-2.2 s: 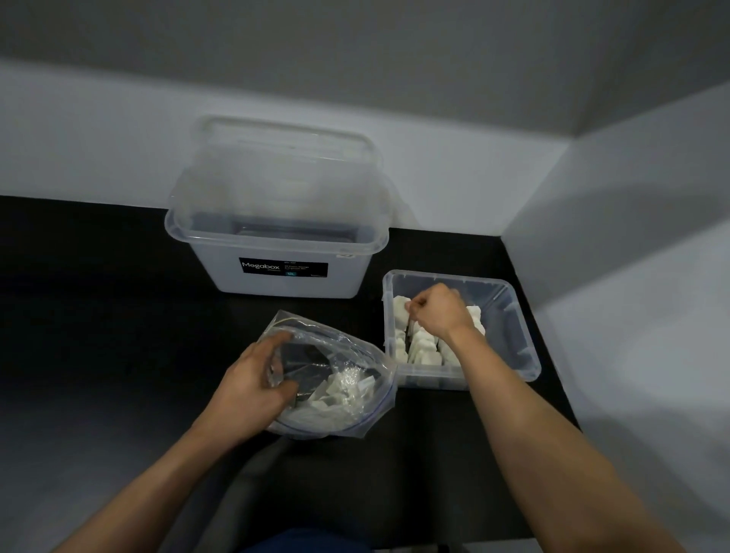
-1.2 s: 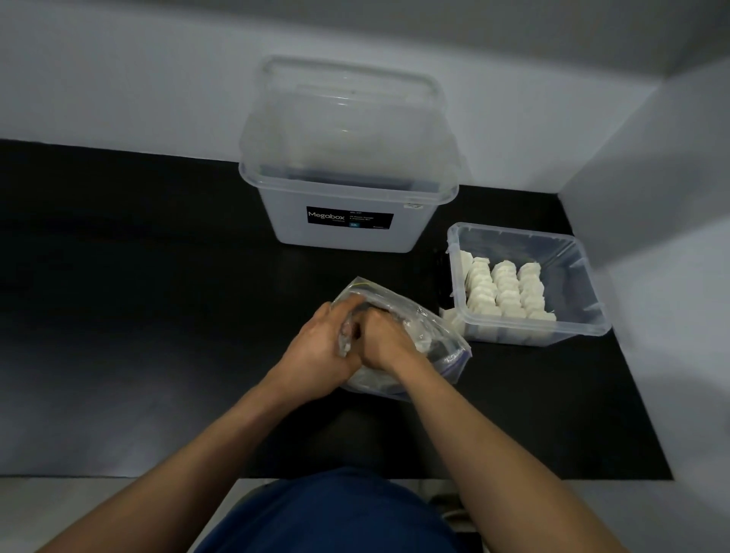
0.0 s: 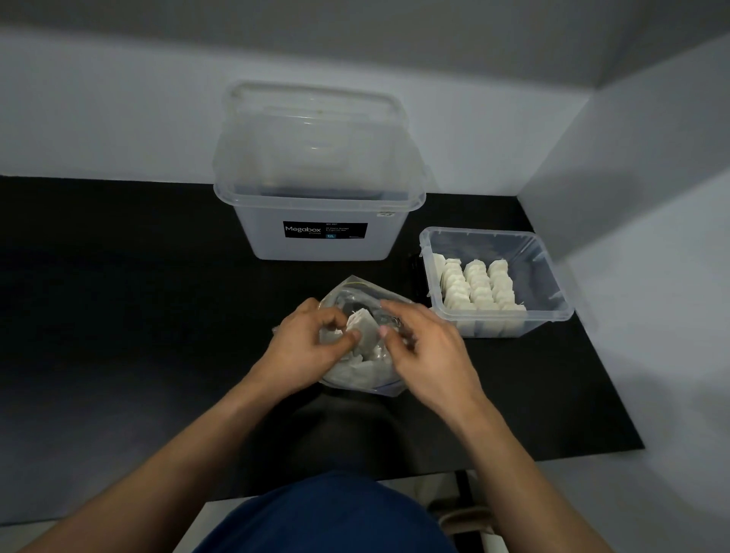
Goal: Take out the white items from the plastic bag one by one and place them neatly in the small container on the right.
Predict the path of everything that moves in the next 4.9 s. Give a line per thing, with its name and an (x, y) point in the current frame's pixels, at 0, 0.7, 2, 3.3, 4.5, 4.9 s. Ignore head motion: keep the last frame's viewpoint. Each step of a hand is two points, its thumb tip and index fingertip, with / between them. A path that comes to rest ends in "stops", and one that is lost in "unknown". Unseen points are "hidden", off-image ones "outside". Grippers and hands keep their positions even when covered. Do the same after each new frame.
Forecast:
clear plastic zip bag: (360, 340) (360, 340) (387, 343) (378, 325) (372, 334) (367, 335)
white tea bag: (367, 334) (387, 324) (451, 254) hidden hidden hidden
white tea bag: (358, 326) (363, 319) (372, 328) (436, 270) (436, 264) (436, 264)
left hand: (361, 333)/(354, 337) (369, 330)/(359, 331) (365, 330)/(364, 330) (339, 323)/(346, 292) (333, 341)/(339, 301) (362, 332)/(355, 300)
right hand: (384, 327)/(380, 299) (399, 314)/(396, 312) (399, 290)/(390, 281) (442, 267)/(442, 267) (348, 343)/(340, 345) (373, 285)/(364, 284)

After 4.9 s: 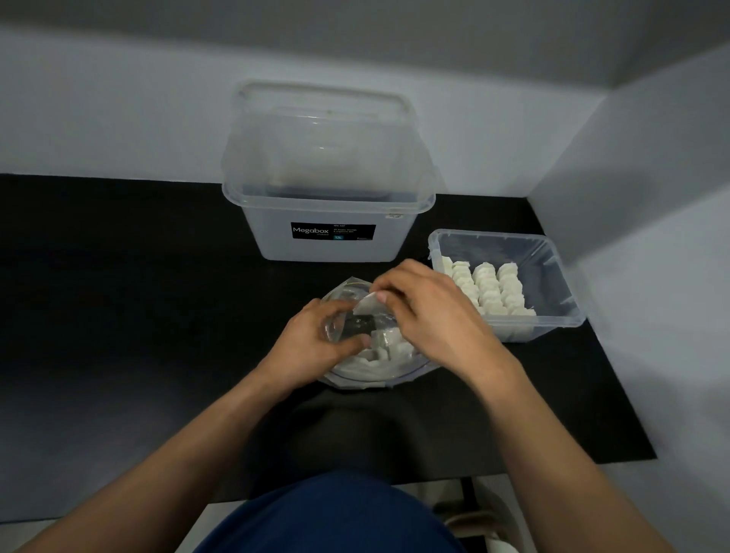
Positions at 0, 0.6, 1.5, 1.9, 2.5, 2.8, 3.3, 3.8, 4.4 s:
clear plastic zip bag: (374, 340) (389, 335) (383, 334) (379, 342) (384, 347) (387, 352) (381, 345) (394, 360) (394, 360)
white tea bag: (370, 304) (456, 248) (448, 273) (448, 273) (448, 273) (448, 273) (448, 273) hidden hidden
white tea bag: hidden hidden hidden hidden hidden hidden (368, 347) (418, 300) (452, 305)
white tea bag: hidden hidden hidden hidden hidden hidden hidden (381, 304) (392, 294)
left hand: (370, 336)/(363, 303) (373, 327)/(367, 302) (345, 333)/(357, 302) (345, 364)/(352, 303) (357, 368)/(367, 324) (360, 371)/(369, 335) (368, 361)/(367, 313) (391, 313)/(395, 303) (401, 298)/(405, 288)
right hand: (382, 290)/(372, 288) (477, 239)/(472, 229) (458, 276)/(458, 273) (366, 347)/(355, 347) (370, 363)/(364, 348) (373, 367)/(367, 349) (374, 352)/(375, 347) (405, 311)/(408, 279) (460, 297)/(463, 265)

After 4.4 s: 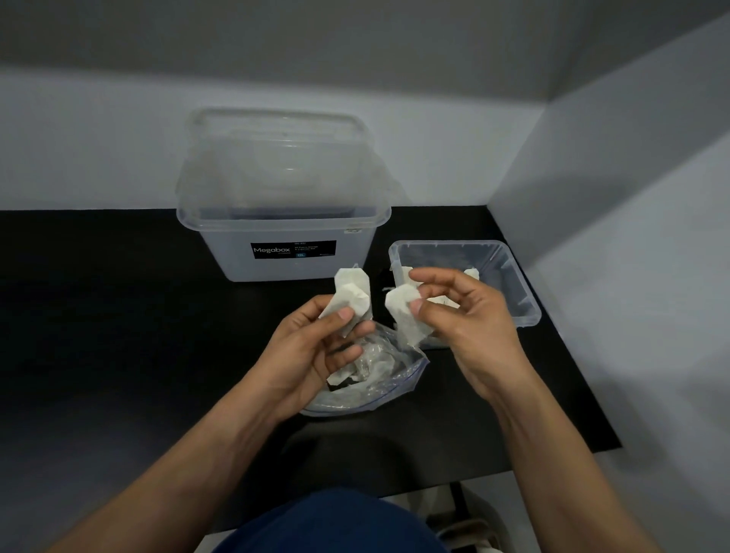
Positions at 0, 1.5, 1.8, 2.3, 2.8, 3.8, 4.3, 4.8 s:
white tea bag: (408, 314) (432, 298) hidden hidden hidden hidden hidden hidden
white tea bag: (352, 284) (402, 264) (440, 273) (482, 279) (499, 280) (462, 275) (425, 284) (431, 279)
white tea bag: (346, 308) (400, 279) (435, 288) (429, 280) (421, 280) (408, 280) stops
left hand: (353, 311)/(358, 301) (406, 285)/(408, 278) (443, 293)/(441, 278) (444, 283)/(444, 279) (428, 310)/(430, 298) (425, 284)/(426, 261) (427, 313)/(408, 255) (403, 294)/(392, 258)
right hand: (412, 306)/(411, 274) (445, 243)/(433, 235) (460, 266)/(454, 258) (499, 264)/(499, 262) (521, 267)/(520, 263) (476, 261)/(476, 258) (436, 270)/(437, 271) (440, 260)/(448, 261)

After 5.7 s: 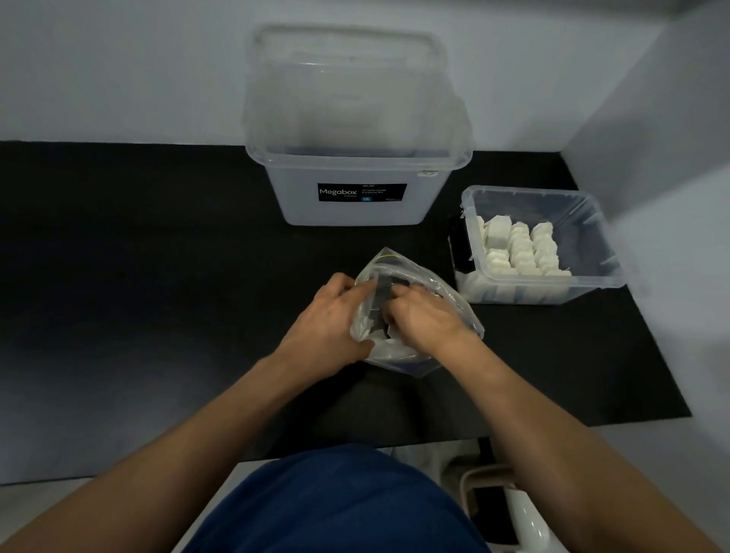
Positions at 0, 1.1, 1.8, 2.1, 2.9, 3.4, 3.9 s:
clear plastic zip bag: (408, 311) (429, 308) (429, 308) (429, 308) (416, 315) (415, 308) (425, 296)
white tea bag: hidden (503, 256) (497, 242) (500, 240) (506, 239) stops
white tea bag: hidden hidden hidden hidden hidden (366, 307) (459, 248)
left hand: (374, 344)/(376, 275) (491, 275)/(493, 253) (514, 272)/(490, 237) (515, 267)/(494, 229) (368, 307)/(367, 299) (369, 303)/(359, 276) (427, 288)/(405, 232)
right hand: (395, 318)/(389, 313) (532, 254)/(530, 248) (514, 235)/(509, 240) (522, 222)/(519, 225) (360, 312)/(358, 297) (373, 311)/(370, 304) (447, 266)/(461, 264)

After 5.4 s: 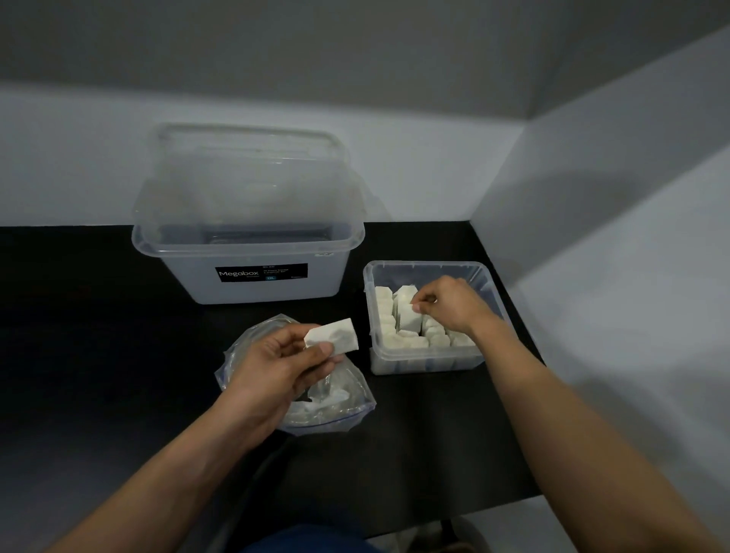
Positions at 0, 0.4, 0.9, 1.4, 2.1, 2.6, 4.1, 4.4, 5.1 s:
white tea bag: (332, 337) (355, 324) (387, 292) (408, 303) (410, 319) (409, 321) (409, 321) hidden hidden
white tea bag: hidden hidden hidden hidden hidden hidden (278, 344) (305, 347) (396, 328)
left hand: (328, 349)/(329, 334) (350, 341)/(351, 325) (377, 323)/(377, 299) (389, 321)/(389, 296) (403, 349)/(402, 343) (326, 342)/(319, 319) (275, 367)/(281, 343) (311, 363)/(316, 350) (394, 347)/(385, 320)
right hand: (416, 305)/(414, 305) (404, 274)/(398, 270) (391, 312)/(390, 300) (426, 293)/(419, 285) (419, 318)/(419, 317) (417, 294)/(422, 289) (295, 351)/(294, 340) (326, 348)/(321, 337) (399, 320)/(397, 320)

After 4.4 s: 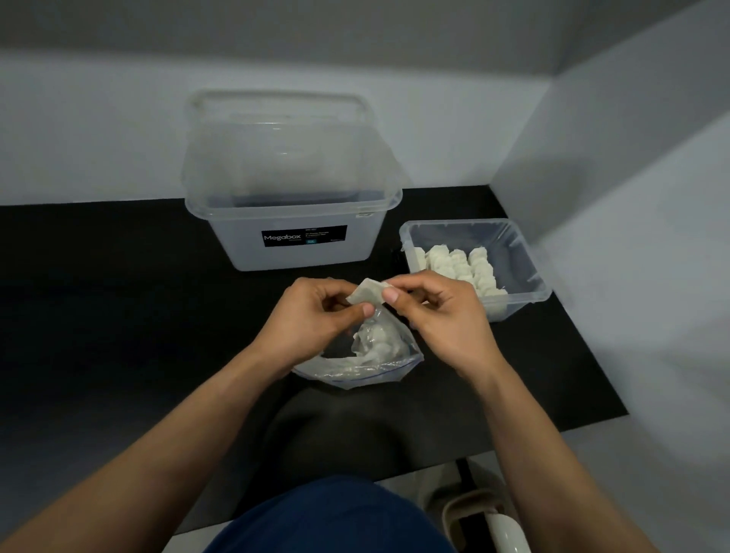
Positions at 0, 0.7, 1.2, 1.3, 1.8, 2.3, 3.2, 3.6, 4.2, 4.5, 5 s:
clear plastic zip bag: (363, 347) (363, 347) (363, 347) (363, 347) (363, 347) (349, 338) (361, 334) (361, 334) (361, 334) (361, 334) (372, 330)
white tea bag: (370, 293) (435, 283) (425, 290) (425, 291) (429, 285) stops
white tea bag: hidden hidden hidden hidden hidden hidden (361, 274) (417, 278) (453, 287) (450, 289) (461, 284)
left hand: (374, 307)/(377, 297) (440, 297)/(427, 274) (438, 297)/(423, 276) (440, 298)/(426, 273) (309, 338)/(268, 295) (305, 339)/(291, 311) (358, 298)/(363, 284) (400, 295)/(402, 280) (442, 299)/(437, 289) (442, 297)/(438, 286) (351, 321)/(344, 316)
right hand: (388, 293)/(383, 283) (436, 277)/(434, 277) (427, 281)/(429, 285) (429, 280)/(431, 283) (342, 337)/(330, 335) (305, 350)/(315, 332) (366, 293)/(371, 269) (427, 262)/(420, 255) (456, 280)/(453, 279) (454, 284)/(453, 283) (396, 321)/(382, 316)

